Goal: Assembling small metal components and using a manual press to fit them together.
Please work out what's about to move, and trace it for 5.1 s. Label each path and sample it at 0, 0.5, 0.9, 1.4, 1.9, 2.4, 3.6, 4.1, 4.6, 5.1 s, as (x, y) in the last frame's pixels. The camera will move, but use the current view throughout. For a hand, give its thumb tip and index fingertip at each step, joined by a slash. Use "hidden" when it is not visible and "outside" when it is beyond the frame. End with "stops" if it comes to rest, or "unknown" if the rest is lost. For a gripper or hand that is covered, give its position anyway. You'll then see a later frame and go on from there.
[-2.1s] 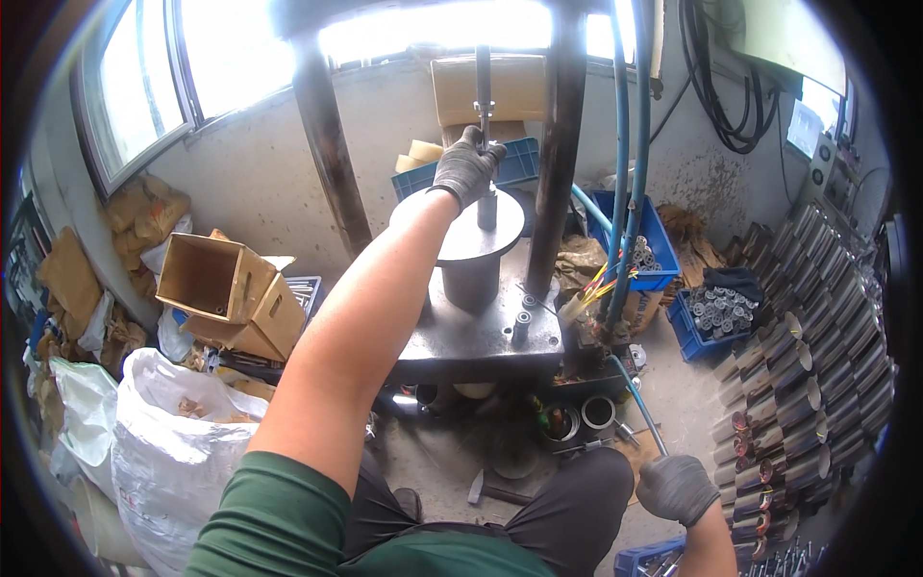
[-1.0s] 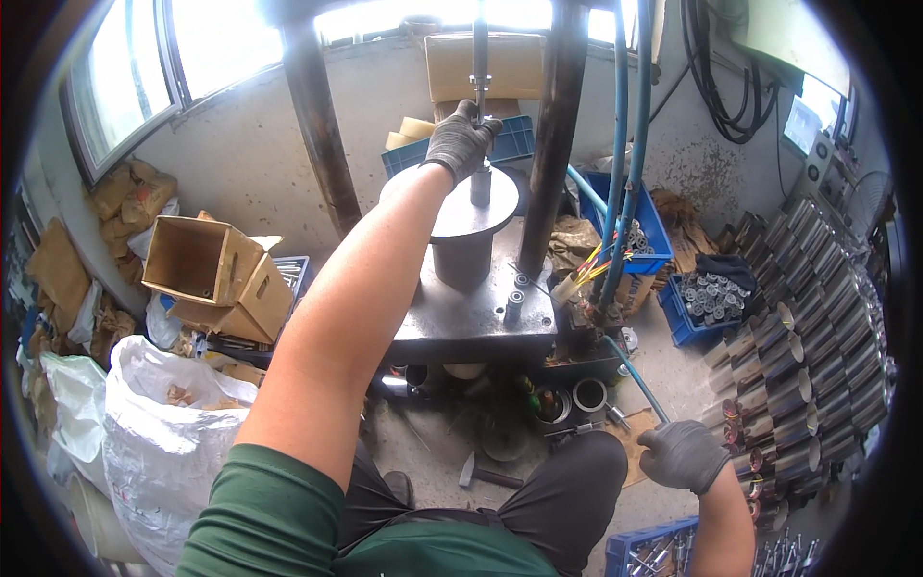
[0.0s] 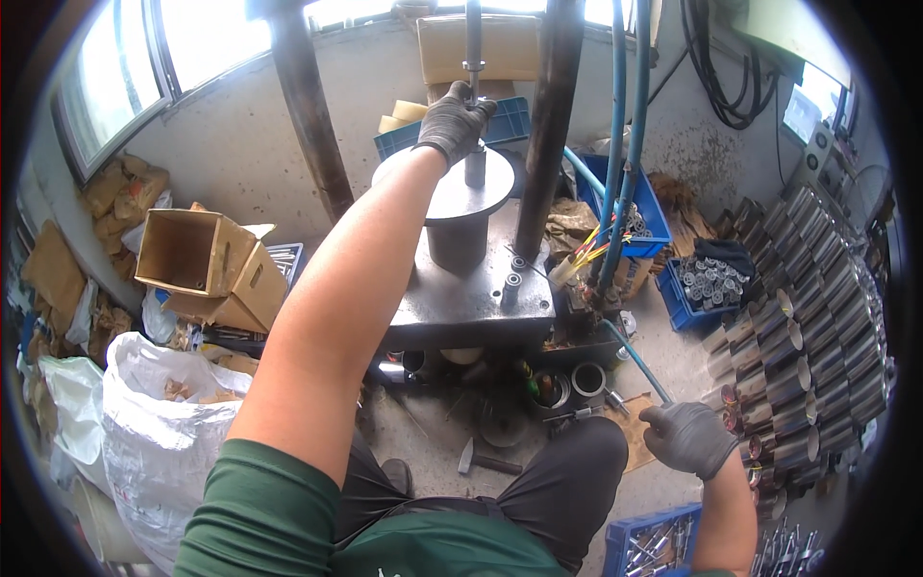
blue press lever with ball knob: (643, 368) (644, 363) (646, 371) (644, 365) (643, 367) (641, 363) (642, 367) (642, 357) (649, 282) (655, 280)
long dark metal tube: (473, 32) (470, 36) (470, 38) (474, 41) (477, 46) (477, 48) hidden hidden hidden (446, 43)
right hand: (654, 428)/(651, 416) (656, 421)/(652, 409) (653, 432)/(652, 423) (657, 425)/(653, 414) (658, 424)/(656, 417) (662, 417)/(659, 405) (659, 432)/(656, 421) (684, 385)/(681, 374) (687, 179)/(686, 176) (677, 186)/(681, 166)

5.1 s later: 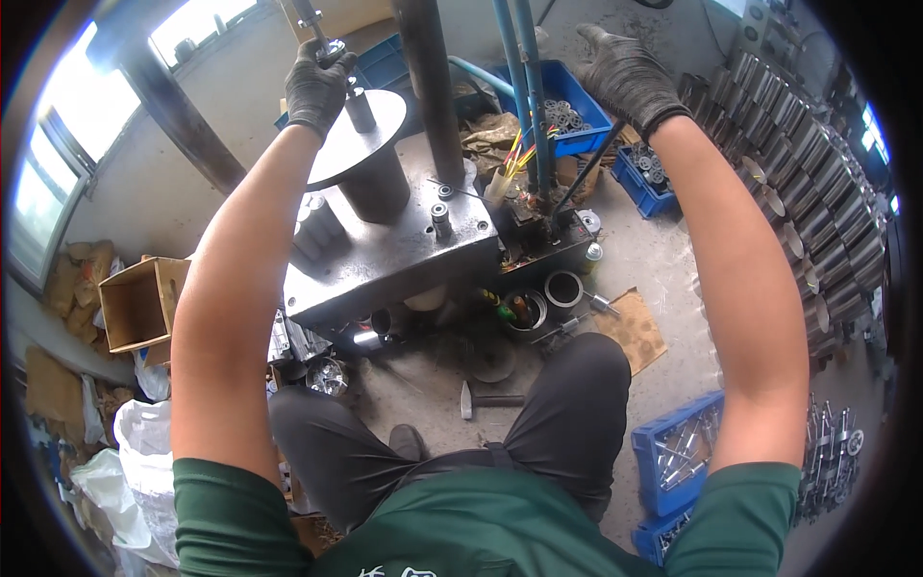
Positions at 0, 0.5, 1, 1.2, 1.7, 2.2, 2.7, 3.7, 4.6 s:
blue press lever with ball knob: (590, 166) (593, 173) (604, 225) (612, 240) (621, 247) stops
steel rotor shaft: (332, 55) (357, 216) (398, 309) (403, 296) (455, 381) (579, 375) (663, 449) hidden hidden
long dark metal tube: (303, 9) (247, 154) (353, 251) (356, 240) stops
left hand: (353, 60)/(334, 49) (352, 223)/(354, 199) (389, 288)/(401, 292) (404, 281)/(406, 282) (435, 362)/(440, 360) (417, 349)/(418, 346) (415, 389)/(412, 382) (414, 420)/(408, 410) (438, 376)/(433, 367)
right hand: (584, 60)/(584, 39) (600, 74)/(603, 60) (664, 180)/(657, 157) (686, 220)/(681, 194) (473, 362)/(471, 355) (605, 361)/(576, 357) (677, 436)/(674, 436) (565, 343)/(564, 327) (594, 348)/(597, 345)

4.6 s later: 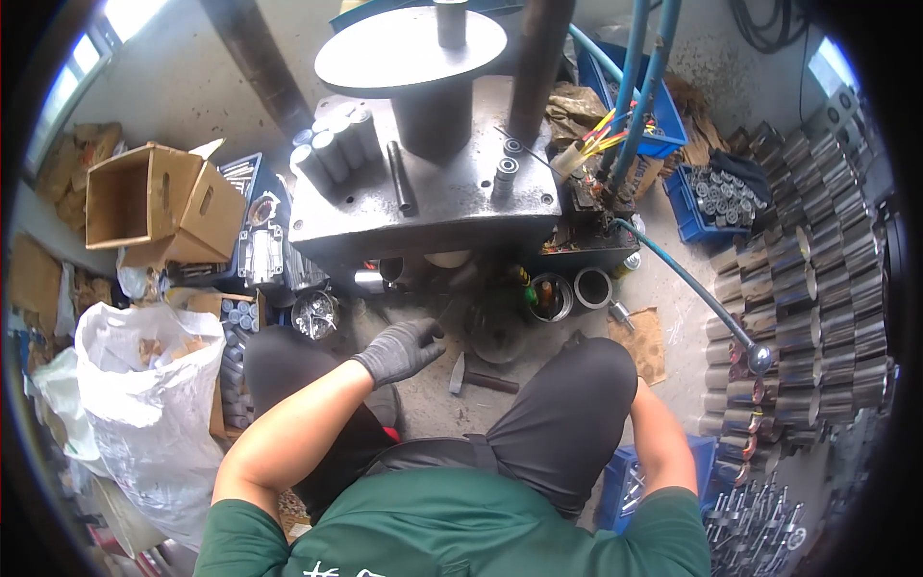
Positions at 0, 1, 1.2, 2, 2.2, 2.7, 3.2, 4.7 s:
steel rotor shaft: hidden (444, 326) (435, 319) (438, 328) (438, 334) (423, 338) (419, 341) (415, 348)
small ball bearing: (508, 166) (519, 168) (520, 170) (554, 191) (514, 250) (478, 279) (479, 304) (484, 312)
left hand: (445, 348)/(440, 335) (478, 327)/(475, 316) (470, 330)/(469, 312) (463, 339)/(463, 319) (464, 340)/(464, 319) (449, 344)/(443, 328) (433, 354)/(427, 336) (434, 357)/(432, 339)
right hand: (598, 355)/(602, 352) (525, 178)/(527, 161) (527, 179)/(533, 169) (546, 200)/(557, 186) (519, 251)/(523, 238) (482, 284)/(480, 274) (479, 312)/(481, 298) (486, 327)/(478, 300)

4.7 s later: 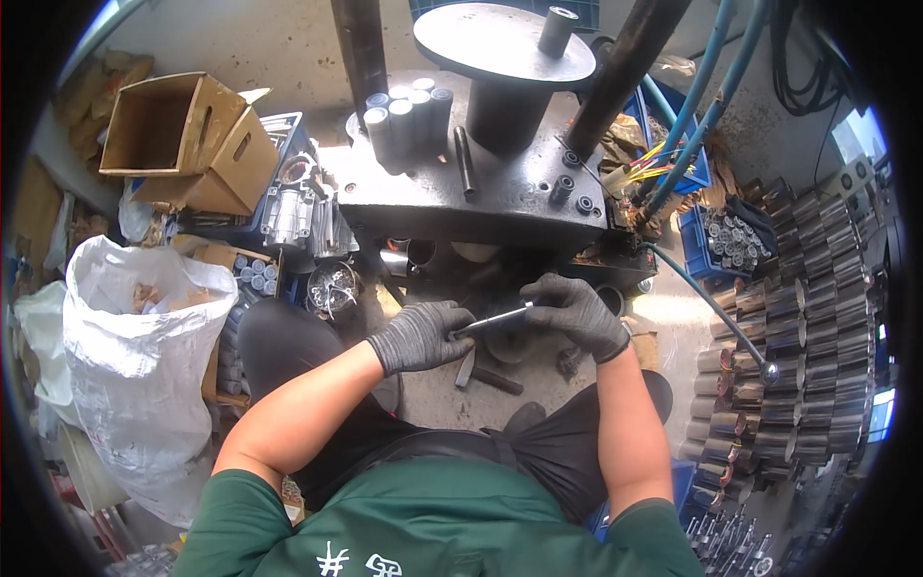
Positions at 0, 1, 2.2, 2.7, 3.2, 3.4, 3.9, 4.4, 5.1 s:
steel rotor shaft: (461, 330) (459, 338) (506, 282) (505, 284) (507, 282) (508, 266) (467, 269) (474, 279) outside
long dark metal tube: (466, 162) (466, 162) (464, 160) (481, 182) (487, 173) (540, 167) (354, 198) (349, 194) outside
small ball bearing: (529, 306) (527, 324) (496, 228) (495, 231) (500, 232) (518, 232) (417, 235) (416, 238) outside
small ball bearing: (586, 205) (586, 205) hidden hidden (592, 210) (593, 214) (513, 296) (503, 300) outside
left hand: (466, 344)/(465, 326) (464, 353)/(462, 335) (512, 279)/(515, 272) (517, 279)/(518, 273) (520, 292)/(517, 272) (513, 291)/(508, 252) (488, 283)/(469, 244) (496, 296)/(458, 218) outside
right hand: (528, 320)/(521, 294) (526, 343)/(524, 318) (482, 181)/(468, 173) (506, 218)/(494, 204) (588, 212)/(597, 203) (593, 213)/(602, 208) (531, 305)/(523, 285) (529, 279)/(496, 270) (479, 302)/(461, 304)

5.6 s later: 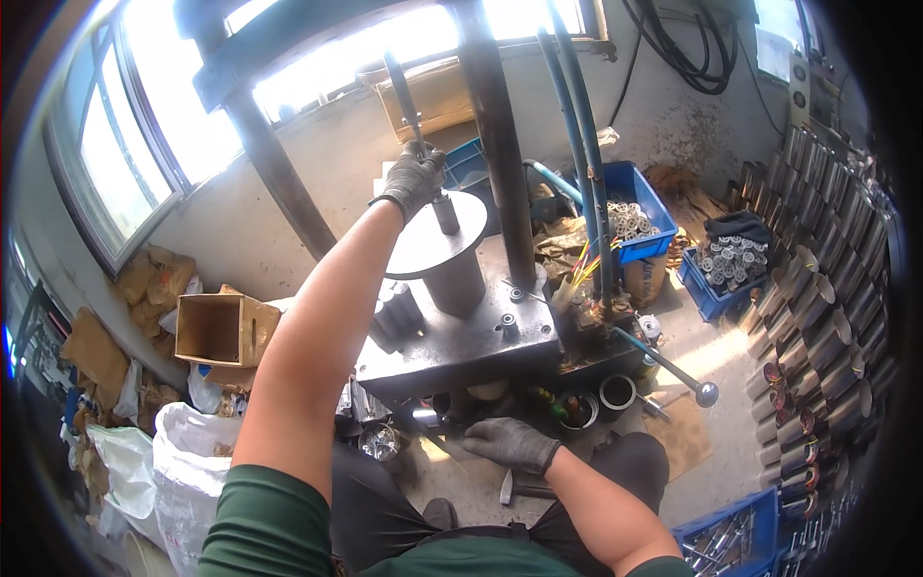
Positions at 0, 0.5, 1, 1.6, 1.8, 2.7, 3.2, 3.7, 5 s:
blue press lever with ball knob: (663, 361) (628, 347) (650, 375) (650, 378) (652, 377) (653, 376) (651, 371) stops
long dark metal tube: (399, 87) (416, 87) (420, 84) (421, 83) (421, 82) (422, 85) (423, 87) (423, 92) (427, 99)
right hand: (466, 446)/(470, 435) (627, 381)/(641, 369) (660, 455)/(673, 452) (655, 466)/(669, 462) (659, 464)/(676, 459) (666, 450)/(666, 440) (667, 442)/(667, 431) (667, 432)/(661, 420) (666, 432)/(662, 419)

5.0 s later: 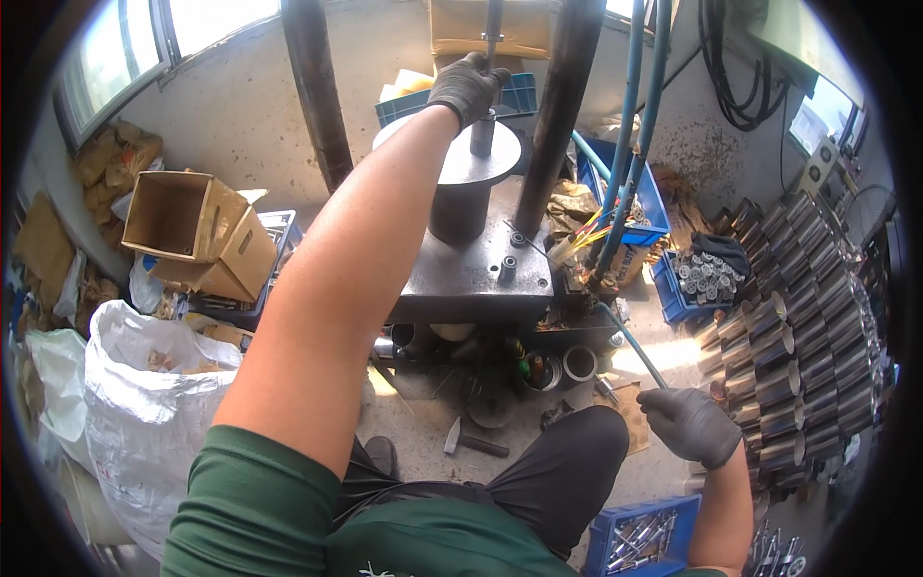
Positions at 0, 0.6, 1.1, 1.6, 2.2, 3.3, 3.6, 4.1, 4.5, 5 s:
blue press lever with ball knob: (639, 351) (662, 278) (657, 272) (655, 298) (643, 340) (670, 353) stops
steel rotor shaft: (489, 79) (487, 77) (484, 73) (458, 315) (451, 319) (622, 451) (617, 514) hidden hidden hidden
long dark metal tube: (495, 17) (492, 15) outside (402, 205) (423, 249) (421, 256) stops
small ball bearing: (493, 38) (491, 37) (481, 30) (431, 262) (434, 278) (650, 412) hidden hidden hidden hidden
small ball bearing: hidden hidden hidden (473, 352) (459, 342) (603, 477) hidden hidden hidden hidden
left hand: (509, 74)/(486, 70) (507, 72)/(484, 70) (500, 81)/(484, 62) (465, 316)/(467, 290) (453, 299)/(454, 301) (433, 380)/(435, 374) (418, 397)/(421, 387) (405, 413)/(407, 401) (396, 418)/(394, 405) (395, 427)/(391, 414)
right hand: (653, 415)/(647, 402) (700, 198)/(692, 189) (665, 163)/(700, 156) (696, 247)/(697, 239) (703, 346)/(720, 322) (642, 448)/(618, 439) (632, 503)/(623, 504) (651, 550)/(651, 558) (607, 475)/(609, 471) (597, 407)/(603, 398)

